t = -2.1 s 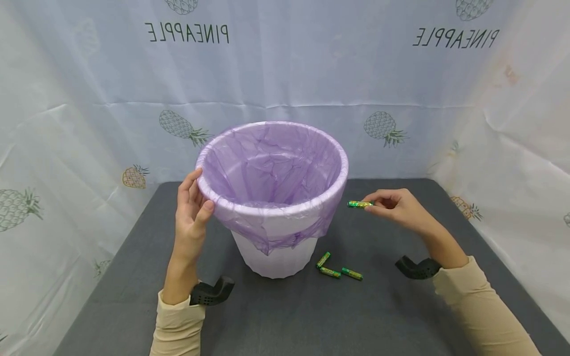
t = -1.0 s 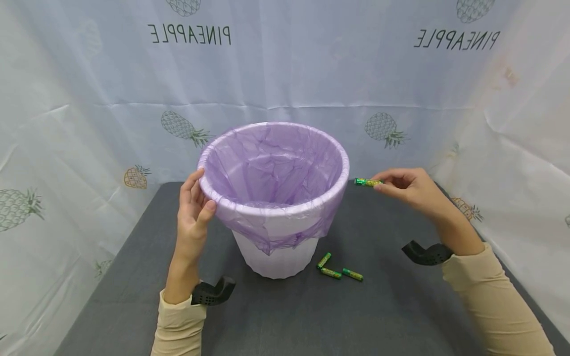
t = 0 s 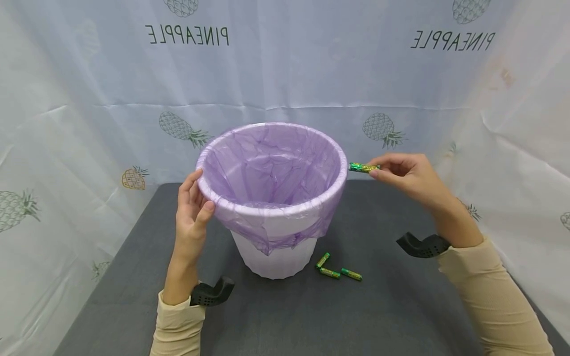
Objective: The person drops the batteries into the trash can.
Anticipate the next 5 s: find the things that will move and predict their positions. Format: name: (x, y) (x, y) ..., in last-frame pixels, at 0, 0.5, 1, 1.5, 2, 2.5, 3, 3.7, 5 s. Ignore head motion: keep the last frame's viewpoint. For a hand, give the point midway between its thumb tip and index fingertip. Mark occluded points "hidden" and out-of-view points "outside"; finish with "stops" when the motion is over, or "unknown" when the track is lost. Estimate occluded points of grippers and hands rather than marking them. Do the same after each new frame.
green and yellow battery: (364, 168) (352, 164) (339, 164) hidden hidden hidden hidden hidden hidden
right hand: (372, 174) (359, 170) (348, 166) (348, 169) (359, 186) (357, 204) (353, 228) (350, 255) (357, 274)

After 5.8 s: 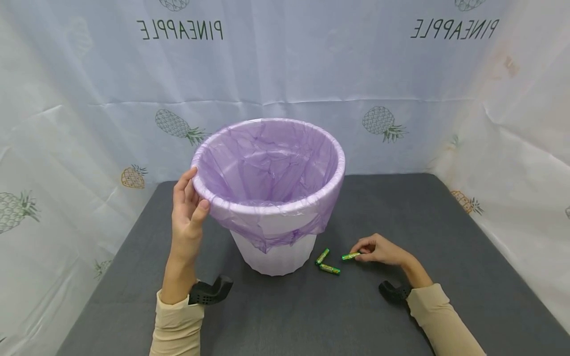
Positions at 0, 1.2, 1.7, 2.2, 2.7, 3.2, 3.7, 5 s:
green and yellow battery: (351, 256) (357, 221) (365, 196) (369, 181) (366, 168) (346, 162) (335, 161) hidden
right hand: (356, 261) (364, 225) (374, 200) (379, 181) (375, 169) (355, 164) (344, 159) (359, 185)

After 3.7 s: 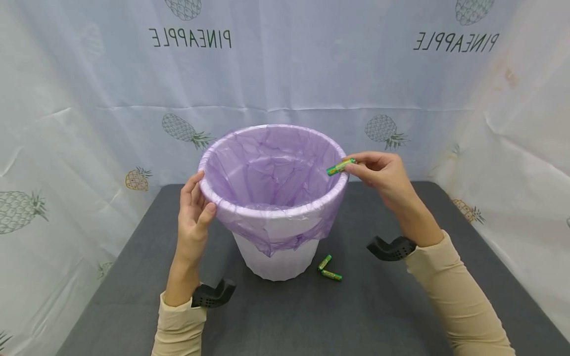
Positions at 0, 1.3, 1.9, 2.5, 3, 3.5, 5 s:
right hand: (348, 164) (363, 190) (360, 208) (353, 224) (349, 232) (343, 237) (329, 261)

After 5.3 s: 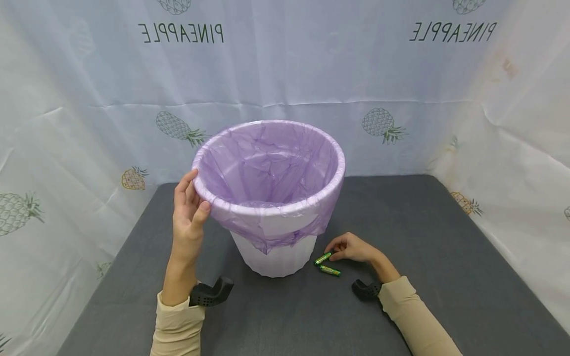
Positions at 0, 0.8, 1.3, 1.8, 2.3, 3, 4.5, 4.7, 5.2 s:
green and yellow battery: (323, 258) (333, 247) (341, 238) (347, 225) (352, 214) (360, 201) (358, 173) (353, 171) (341, 161)
right hand: (329, 260) (340, 250) (349, 241) (357, 230) (363, 220) (372, 206) (372, 179) (368, 176) (354, 165)

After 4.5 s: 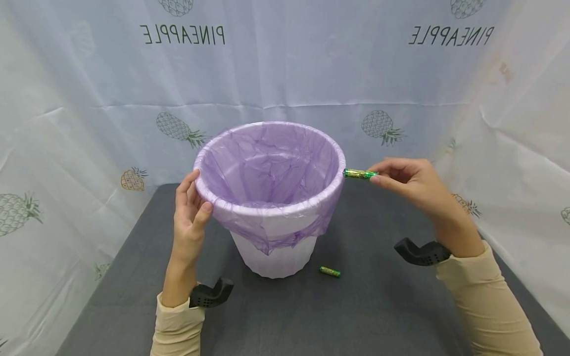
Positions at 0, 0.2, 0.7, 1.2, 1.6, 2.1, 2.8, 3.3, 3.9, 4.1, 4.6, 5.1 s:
green and yellow battery: (360, 174) (355, 171) (343, 162) (329, 168) hidden hidden hidden hidden hidden hidden hidden hidden
right hand: (373, 180) (369, 177) (355, 166) (342, 162) (351, 166) (357, 190) (353, 219) (349, 233) (347, 250) (345, 255) (341, 266) (338, 271)

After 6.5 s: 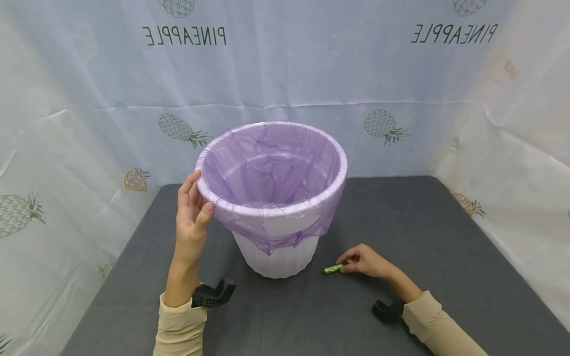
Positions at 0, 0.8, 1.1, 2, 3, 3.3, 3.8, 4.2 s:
green and yellow battery: (333, 268) (337, 253) (338, 249) (347, 231) (360, 206) (363, 197) (365, 180) (358, 171)
right hand: (341, 272) (345, 257) (346, 254) (358, 235) (373, 211) (375, 202) (378, 187) (372, 178)

